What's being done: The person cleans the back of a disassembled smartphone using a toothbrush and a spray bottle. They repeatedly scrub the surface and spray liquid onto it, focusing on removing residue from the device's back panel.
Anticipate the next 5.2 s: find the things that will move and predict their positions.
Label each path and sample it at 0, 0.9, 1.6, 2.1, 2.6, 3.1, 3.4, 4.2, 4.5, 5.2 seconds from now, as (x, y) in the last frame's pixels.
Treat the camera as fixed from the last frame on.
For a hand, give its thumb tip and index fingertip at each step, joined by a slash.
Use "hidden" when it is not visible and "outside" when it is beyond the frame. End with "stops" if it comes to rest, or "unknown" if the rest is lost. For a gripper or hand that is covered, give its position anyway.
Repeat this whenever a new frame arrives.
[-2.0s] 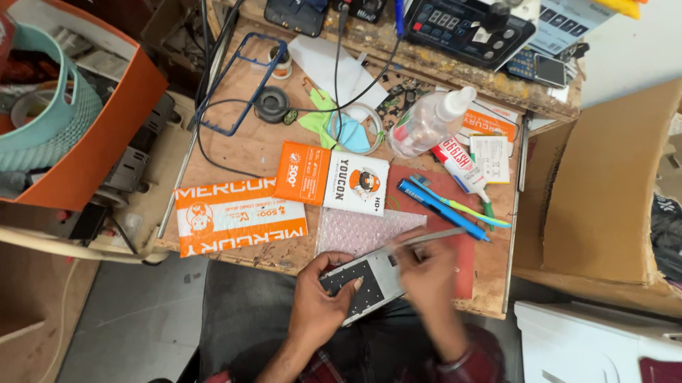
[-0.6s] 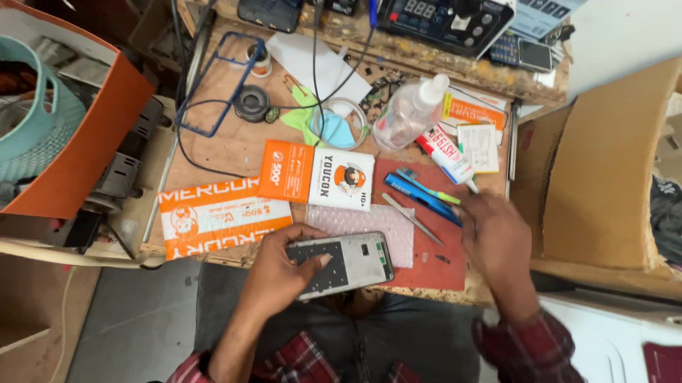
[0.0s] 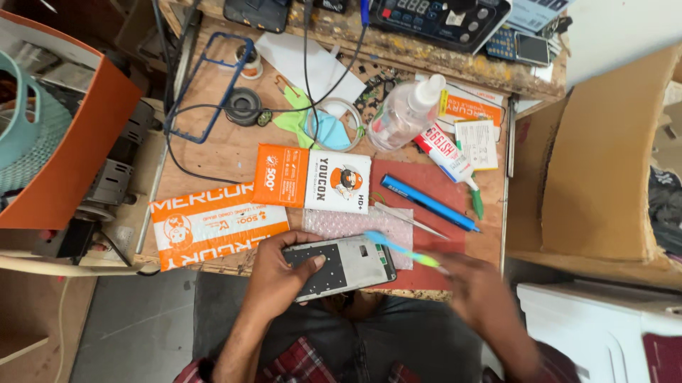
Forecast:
disassembled smartphone: (339, 266) (342, 271) (347, 274) (350, 275) (343, 272) (381, 291) (354, 275) (339, 259) stops
blue and green toothbrush: (421, 259) (416, 284) (403, 285) (419, 325) (463, 314) (515, 239) (458, 191) (455, 198) stops
thin metal scraping tool: (412, 221) (412, 221) (412, 221) (412, 221) (412, 221) (412, 221) (412, 221) (423, 205) (398, 217) (382, 219)
left hand: (320, 261)/(319, 245) (325, 268)/(323, 251) (331, 273)/(326, 254) (332, 278)/(329, 253) (327, 274)/(321, 253) (373, 295)/(361, 258) (339, 274)/(336, 231) (327, 231)/(328, 226) stops
right hand: (451, 280)/(422, 250) (440, 316)/(419, 275) (415, 311)/(411, 280) (426, 334)/(420, 304) (479, 335)/(468, 309) (520, 268)/(523, 236) (483, 224)/(463, 198) (440, 230)/(445, 226) (384, 220)/(385, 211) (355, 215)/(358, 204)

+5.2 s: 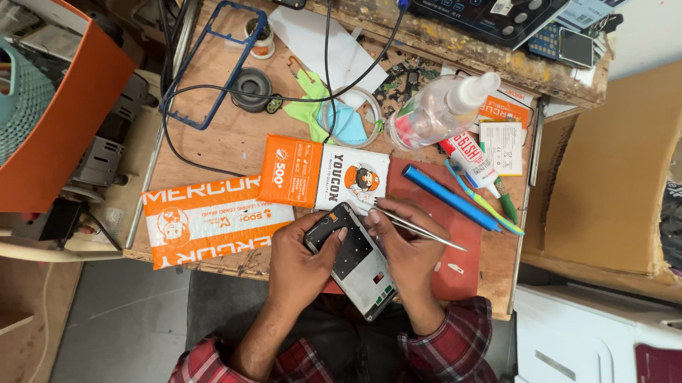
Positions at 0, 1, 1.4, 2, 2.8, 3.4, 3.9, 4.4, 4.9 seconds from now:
thin metal scraping tool: (418, 230) (416, 246) (414, 228) (408, 238) (409, 246) (404, 200) (388, 195) (389, 199) (407, 237)
right hand: (375, 213)/(379, 201) (365, 213)/(371, 208) (369, 211)/(371, 205) (361, 214)/(363, 206) (365, 223)/(364, 215) (358, 202)/(355, 198) (349, 200)/(349, 197) (351, 201)/(352, 198) (368, 219)/(371, 215)

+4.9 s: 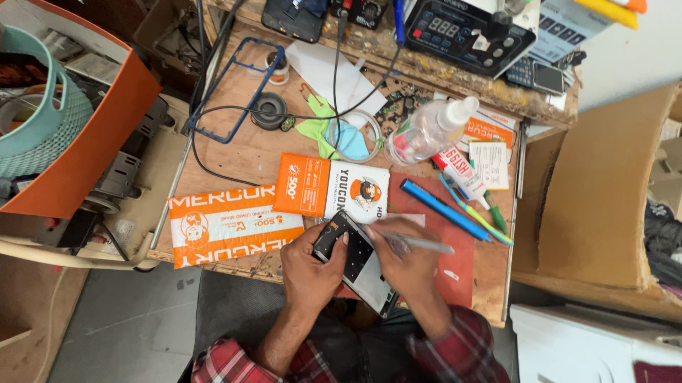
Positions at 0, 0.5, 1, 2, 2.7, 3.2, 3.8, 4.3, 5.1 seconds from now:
disassembled smartphone: (357, 263) (358, 263) (367, 259) (383, 253) stops
thin metal scraping tool: (408, 240) (408, 249) (604, 279) (395, 245) (386, 245) (383, 234) (366, 202) (360, 215) (456, 220)
left hand: (343, 235)/(338, 223) (345, 236)/(341, 226) (386, 311)/(363, 304) (361, 263)/(362, 232) stops
right hand: (372, 227)/(374, 224) (373, 230)/(375, 226) (564, 264)/(562, 259) (359, 243)/(361, 238) (353, 249)/(356, 245) (351, 236)/(352, 236) (348, 220)/(350, 220) (344, 224)/(347, 224) (415, 222)/(419, 222)

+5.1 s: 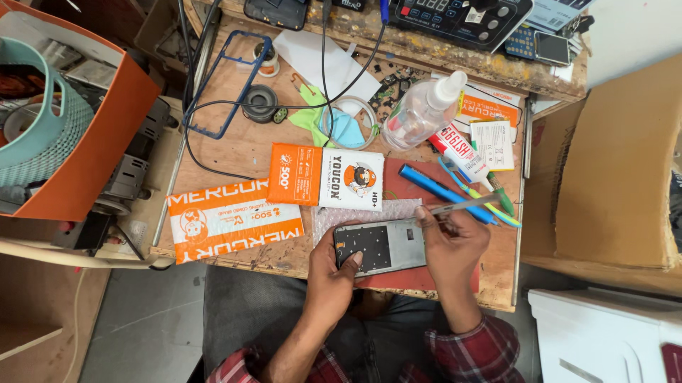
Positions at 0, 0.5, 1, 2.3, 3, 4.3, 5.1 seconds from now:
blue and green toothbrush: (476, 197) (476, 197) (476, 197) (476, 197) (476, 197) (482, 198) (499, 190)
thin metal scraping tool: (458, 206) (391, 229) (383, 239) (366, 216) (466, 225) (454, 236) (454, 236)
left hand: (360, 255)/(361, 226) (362, 257)/(360, 226) (361, 258)/(360, 227) (363, 258)/(361, 227) (364, 259)/(363, 230) (365, 255)/(363, 229) (371, 242)/(368, 226)
right hand: (416, 210)/(421, 210) (356, 229)/(358, 224) (352, 232)/(354, 227) (353, 224)/(355, 224) (441, 219)/(438, 214) (501, 209)/(499, 202) (513, 205)/(518, 195)

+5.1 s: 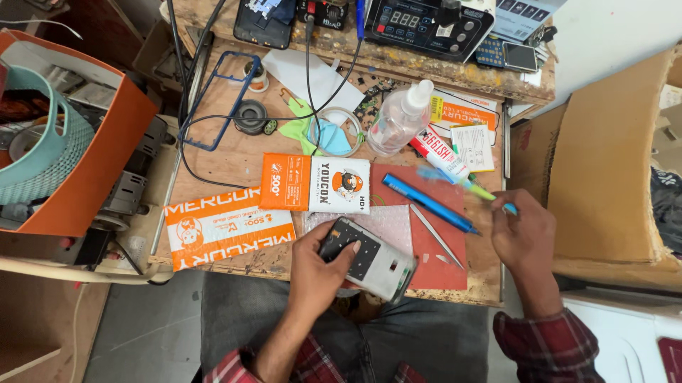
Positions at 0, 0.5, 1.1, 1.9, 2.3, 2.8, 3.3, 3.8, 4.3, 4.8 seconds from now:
disassembled smartphone: (368, 259) (368, 267) (368, 274) (362, 268) stops
blue and green toothbrush: (476, 190) (380, 246) (392, 244) (380, 254) (424, 301) (451, 379) (418, 373) (406, 356) (433, 303) (407, 274)
right hand: (491, 204)/(494, 195) (408, 256)/(392, 242) (410, 253)/(402, 241) (399, 282)/(392, 264) (443, 317)/(431, 298) (474, 372)/(454, 343) (428, 382)/(420, 370) (417, 368)/(407, 351) (440, 314)/(437, 299) (415, 289)/(411, 273)

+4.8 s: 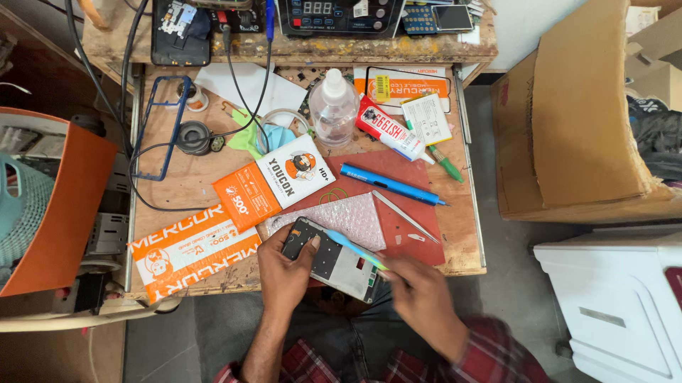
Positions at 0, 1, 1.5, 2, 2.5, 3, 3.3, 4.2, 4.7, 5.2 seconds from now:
disassembled smartphone: (334, 260) (334, 262) (334, 262) (333, 254) (319, 235) (316, 232) (317, 239) (314, 243) stops
blue and green toothbrush: (373, 261) (377, 267) (383, 269) (363, 248) (346, 227) (324, 251) (330, 241) (385, 290) (357, 257) (329, 258)
left hand: (316, 241)/(312, 232) (321, 244)/(318, 235) (323, 245)/(319, 234) (330, 255)/(325, 221) (230, 213)/(305, 182) (224, 212)/(308, 181) (224, 215)/(307, 183) (223, 217)/(296, 208) stops
right hand: (388, 273)/(380, 259) (396, 279)/(389, 267) (396, 280)/(392, 270) (367, 258)/(365, 249) (355, 240)/(347, 214) (341, 267)/(321, 241) (343, 252)/(322, 228) (415, 302)/(368, 271) (385, 278)/(346, 253) (372, 277)/(330, 252)

